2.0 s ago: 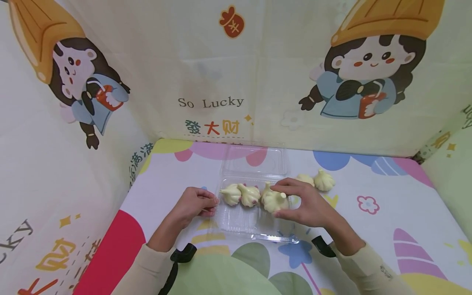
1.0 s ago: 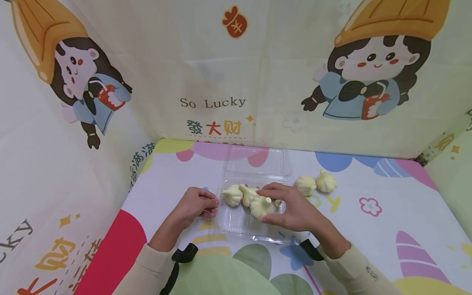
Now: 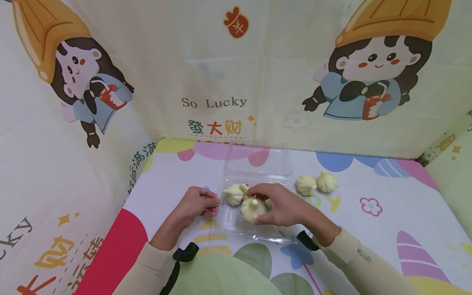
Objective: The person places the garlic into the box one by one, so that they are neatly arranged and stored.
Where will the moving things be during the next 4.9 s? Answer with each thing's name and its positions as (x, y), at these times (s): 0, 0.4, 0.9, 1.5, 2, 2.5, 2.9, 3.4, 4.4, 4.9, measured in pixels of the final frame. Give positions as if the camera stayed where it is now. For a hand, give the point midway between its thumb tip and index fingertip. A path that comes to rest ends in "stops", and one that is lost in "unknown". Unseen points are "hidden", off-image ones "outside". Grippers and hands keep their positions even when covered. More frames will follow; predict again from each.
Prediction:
white garlic bulb: (253, 210) (248, 211) (244, 212) (240, 212) (237, 214) (236, 216) stops
right hand: (249, 213) (245, 216) (239, 217) (234, 216) (233, 218) (232, 221) (231, 223) (230, 223) (235, 221) (248, 202)

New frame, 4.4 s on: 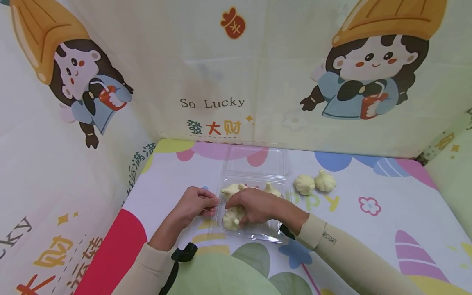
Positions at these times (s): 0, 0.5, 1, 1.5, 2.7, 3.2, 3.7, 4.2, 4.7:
right hand: (233, 220) (246, 201) (275, 182) (294, 176) (318, 170) (324, 170) (324, 178) (326, 181) (328, 179)

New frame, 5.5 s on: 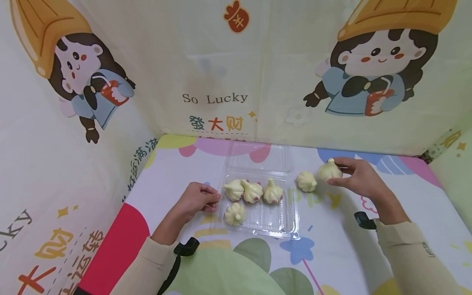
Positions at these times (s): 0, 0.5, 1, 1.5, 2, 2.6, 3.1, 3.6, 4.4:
white garlic bulb: (330, 172) (325, 171) (319, 171) (309, 176) (299, 184) (289, 193) (279, 197) (272, 203) (267, 206)
right hand: (330, 172) (325, 171) (317, 172) (307, 177) (296, 185) (286, 195) (276, 201) (269, 208) (264, 210)

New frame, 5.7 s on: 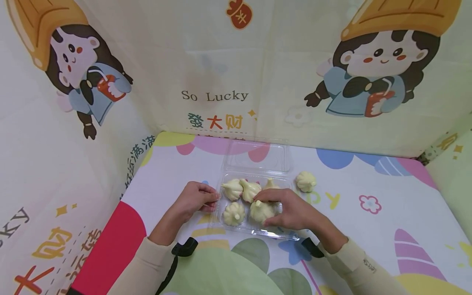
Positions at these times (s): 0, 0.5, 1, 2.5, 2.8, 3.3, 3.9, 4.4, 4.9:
white garlic bulb: (262, 211) (260, 213) (258, 215) (254, 217) stops
right hand: (258, 217) (256, 220) (255, 221) (252, 222) (254, 221) (271, 206) (295, 190) (307, 185) (308, 185)

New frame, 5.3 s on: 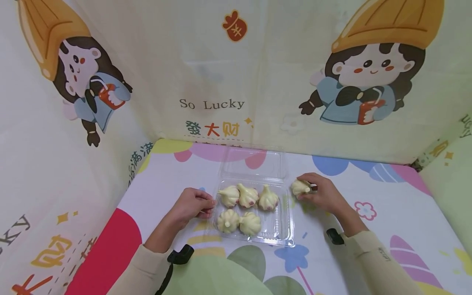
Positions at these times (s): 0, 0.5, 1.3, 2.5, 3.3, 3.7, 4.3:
white garlic bulb: (300, 188) (301, 189) (302, 191) (291, 196) (283, 202) (280, 206) (276, 210)
right hand: (300, 190) (300, 191) (300, 193) (291, 199) (282, 206) (279, 211) (275, 214)

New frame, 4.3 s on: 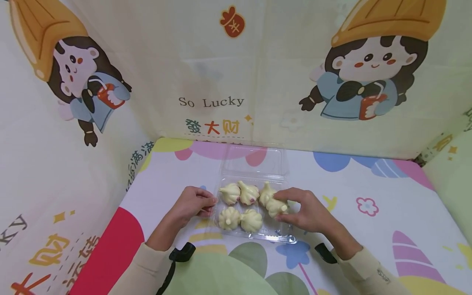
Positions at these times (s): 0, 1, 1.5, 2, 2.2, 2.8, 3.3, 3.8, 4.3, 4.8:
white garlic bulb: (277, 207) (275, 215) (275, 217) (275, 219) (274, 220) stops
right hand: (276, 212) (272, 219) (271, 222) (270, 223) (270, 224) (270, 226) (270, 227) (275, 217) (290, 178) (291, 162)

